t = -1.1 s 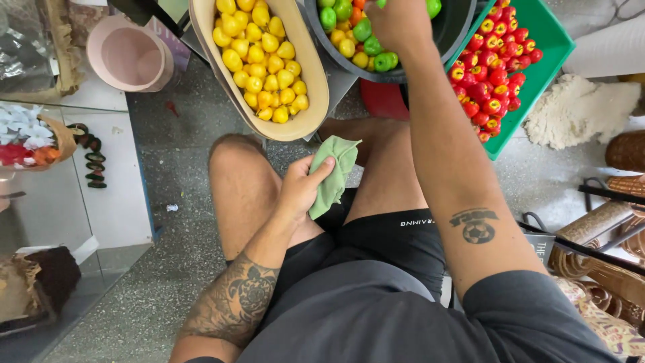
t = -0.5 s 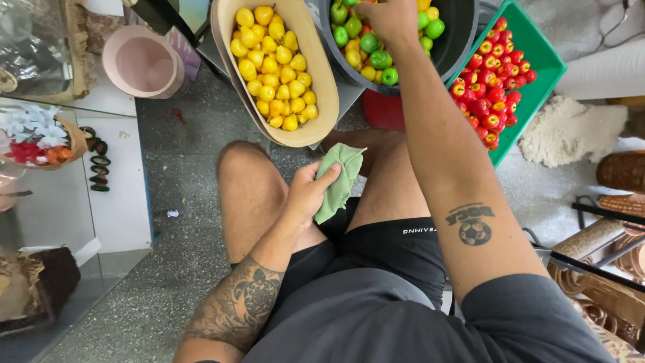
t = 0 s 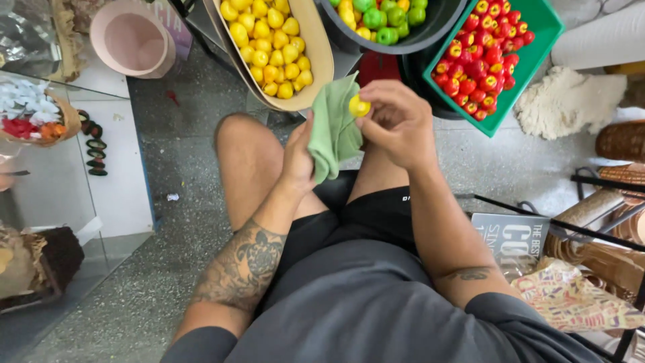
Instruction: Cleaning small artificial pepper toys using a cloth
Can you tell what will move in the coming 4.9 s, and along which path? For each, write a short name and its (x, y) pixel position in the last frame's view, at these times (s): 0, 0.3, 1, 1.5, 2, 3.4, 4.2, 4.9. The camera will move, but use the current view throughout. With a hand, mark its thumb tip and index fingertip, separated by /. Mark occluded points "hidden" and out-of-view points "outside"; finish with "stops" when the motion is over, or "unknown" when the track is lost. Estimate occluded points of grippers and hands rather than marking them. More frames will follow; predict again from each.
small yellow toy pepper: (359, 106) (345, 131) (331, 120) (336, 121) (341, 122) stops
left hand: (316, 105)/(335, 115) (333, 122)/(338, 128) (323, 109)/(330, 123) (332, 113)/(334, 122) (332, 115)/(327, 117) (323, 112)/(331, 125) stops
right hand: (354, 118)/(361, 93) (342, 140)/(340, 122) (343, 136)/(332, 121) (346, 129)/(336, 120) (344, 130)/(341, 115) (338, 131)/(335, 114) (342, 128)/(331, 115) (334, 131)/(328, 113)

